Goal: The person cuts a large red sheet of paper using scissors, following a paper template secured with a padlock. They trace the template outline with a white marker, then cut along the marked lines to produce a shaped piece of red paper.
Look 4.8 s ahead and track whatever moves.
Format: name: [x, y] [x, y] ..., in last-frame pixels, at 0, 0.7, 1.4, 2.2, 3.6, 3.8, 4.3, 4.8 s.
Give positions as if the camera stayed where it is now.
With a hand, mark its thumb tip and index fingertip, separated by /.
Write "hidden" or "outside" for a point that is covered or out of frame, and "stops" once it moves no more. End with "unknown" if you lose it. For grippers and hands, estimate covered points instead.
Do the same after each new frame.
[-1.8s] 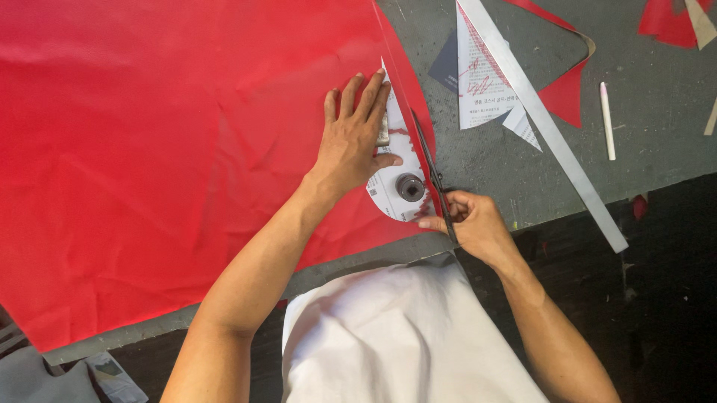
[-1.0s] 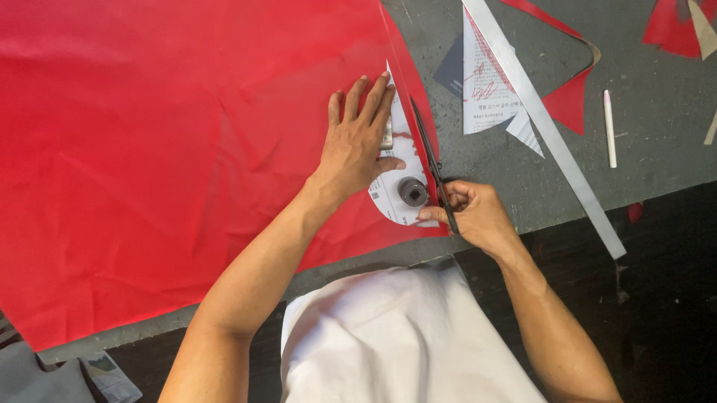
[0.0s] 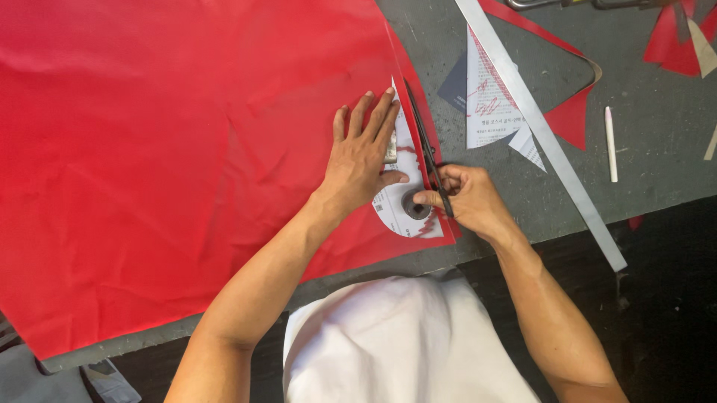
black scissors with red handle: [429, 152] [427, 139] [418, 113] [415, 95] [521, 265] [514, 251] [558, 213] [495, 107]
right hand: [415, 198]/[425, 191] [412, 186]/[425, 182] [405, 162]/[417, 157] [400, 143]/[410, 135] [485, 293]/[500, 284] [480, 281]/[493, 268] [523, 252]/[576, 225] [486, 163]/[514, 116]

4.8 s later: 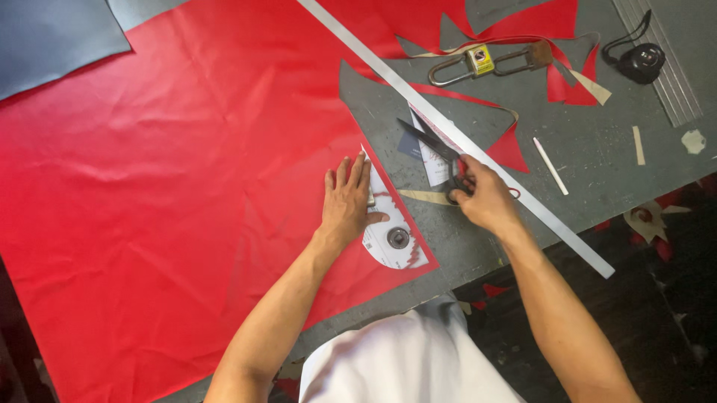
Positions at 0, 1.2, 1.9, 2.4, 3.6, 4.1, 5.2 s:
black scissors with red handle: [445, 151] [432, 136] stops
silver padlock: [371, 199] [371, 199] [371, 199] [371, 199] [372, 190] [415, 158] [384, 165]
thin red offcut strip with beige backing: [431, 197] [462, 217] [476, 249] hidden hidden hidden hidden
right hand: [452, 195]/[463, 156] [458, 248]/[465, 228] [488, 258]/[494, 254] [491, 332]/[499, 332] [381, 211]/[375, 176] [430, 166]/[422, 150] [401, 188]/[387, 152]

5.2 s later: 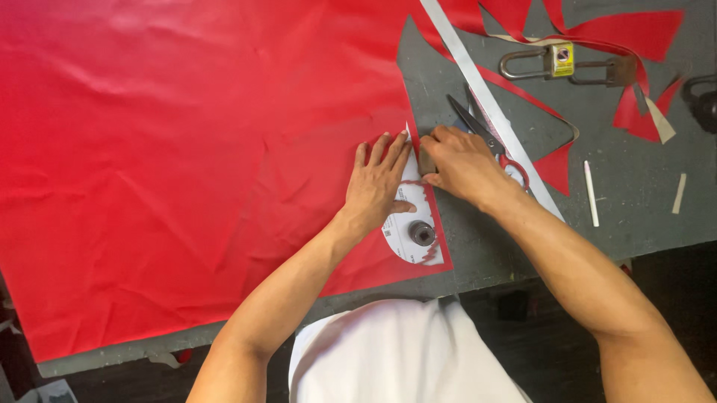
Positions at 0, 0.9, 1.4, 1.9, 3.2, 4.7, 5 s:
black scissors with red handle: [486, 137] [486, 137] [486, 137] [507, 141] [530, 220] [501, 234] [500, 235]
silver padlock: [427, 158] [418, 146] [412, 135] stops
left hand: [409, 213]/[404, 143] [415, 214]/[406, 142] [416, 217]/[408, 143] [398, 207]/[374, 170] [400, 240]/[379, 240] [409, 245]/[381, 243] [410, 245]/[381, 242]
right hand: [428, 183]/[424, 140] [417, 164]/[421, 121] [446, 171]/[462, 127] [508, 188]/[518, 163] [559, 255]/[542, 236] [541, 268]/[525, 241] [538, 269]/[524, 241]

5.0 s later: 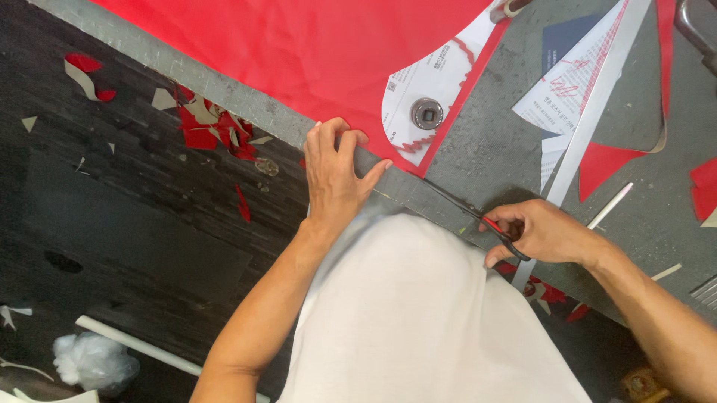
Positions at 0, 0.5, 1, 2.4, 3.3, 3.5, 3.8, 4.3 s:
black scissors with red handle: [475, 215] [474, 215] [469, 215] [449, 214] [436, 203] [432, 202] [429, 203] [421, 203]
large red sheet: [303, 39] [303, 39] [303, 39] [289, 39] [261, 8] outside outside outside
left hand: [388, 166]/[365, 141] [389, 166]/[366, 141] [388, 166]/[365, 142] [378, 160]/[368, 141] [378, 162]/[372, 144] [378, 167]/[373, 149] [377, 169]/[375, 153] [374, 174]/[374, 158]
right hand: [481, 265]/[486, 235] [484, 263]/[490, 242] [474, 264]/[482, 240] [449, 261]/[457, 240] [429, 251]/[441, 239] [424, 252]/[435, 237] [418, 252]/[428, 240] [402, 250]/[413, 237]

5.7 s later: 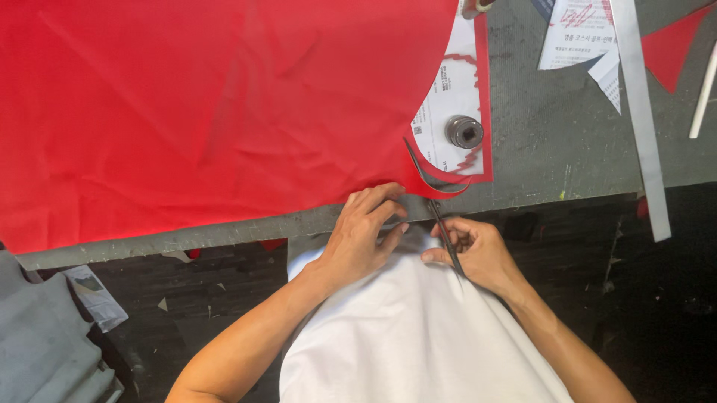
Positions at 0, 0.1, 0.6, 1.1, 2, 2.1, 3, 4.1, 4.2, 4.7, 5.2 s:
black scissors with red handle: [438, 221] [435, 217] [430, 213] [430, 219] [439, 236] [443, 236] outside [497, 13] [500, 9] [547, 177] [426, 275]
silver padlock: [476, 7] [476, 7] [476, 7] [476, 7] [476, 7] [476, 7] [510, 4] [500, 39] [504, 37] [511, 113] [511, 113]
large red sheet: [213, 106] [212, 107] [205, 104] [201, 89] [195, 23] [195, 23] [195, 23] [195, 23] [195, 23] [195, 23] [237, 90]
left hand: [403, 230]/[401, 217] [402, 231]/[400, 218] [400, 233]/[400, 220] [398, 235]/[399, 222] [417, 233]/[416, 165] [412, 224]/[418, 159] [460, 80]/outside [456, 83]/[468, 7] [458, 83]/[471, 12] [440, 211]/[443, 165] [386, 219]/[407, 183]
right hand: [423, 257]/[434, 241] [421, 255]/[433, 239] [414, 255]/[427, 238] [411, 255]/[423, 240] [423, 265]/[435, 254] [427, 267]/[439, 255] [489, 26]/outside [484, 75]/outside [483, 78]/outside [500, 231]/[522, 191] [414, 323]/[417, 299]

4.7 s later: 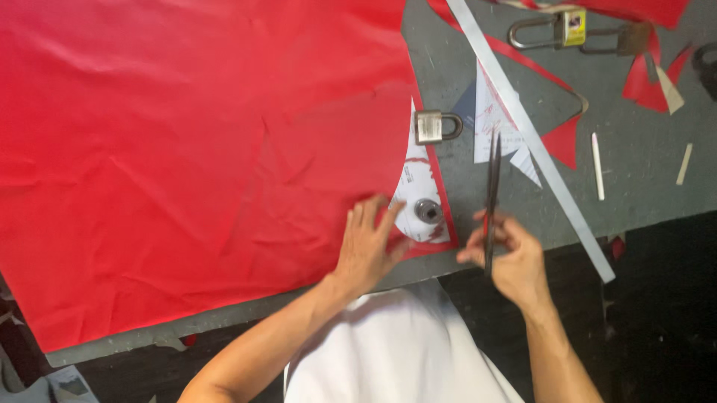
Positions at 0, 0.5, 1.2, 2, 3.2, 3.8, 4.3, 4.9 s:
black scissors with red handle: [492, 201] [410, 308] [360, 281] [352, 276] [364, 265] [372, 256] [380, 246] [386, 236]
large red sheet: [207, 151] [218, 160] [220, 160] [221, 159] [216, 160] [215, 154] [215, 152] [215, 148]
left hand: [407, 243]/[401, 201] [361, 256]/[375, 221] [343, 251]/[352, 250] [338, 251]/[350, 250] [336, 253]/[345, 254] stops
right hand: [462, 254]/[475, 216] [404, 358]/[405, 333] [329, 319]/[337, 311] [316, 307]/[326, 301] [330, 295]/[340, 289] [341, 285]/[350, 284] [351, 280]/[361, 274] [360, 267]/[370, 263]

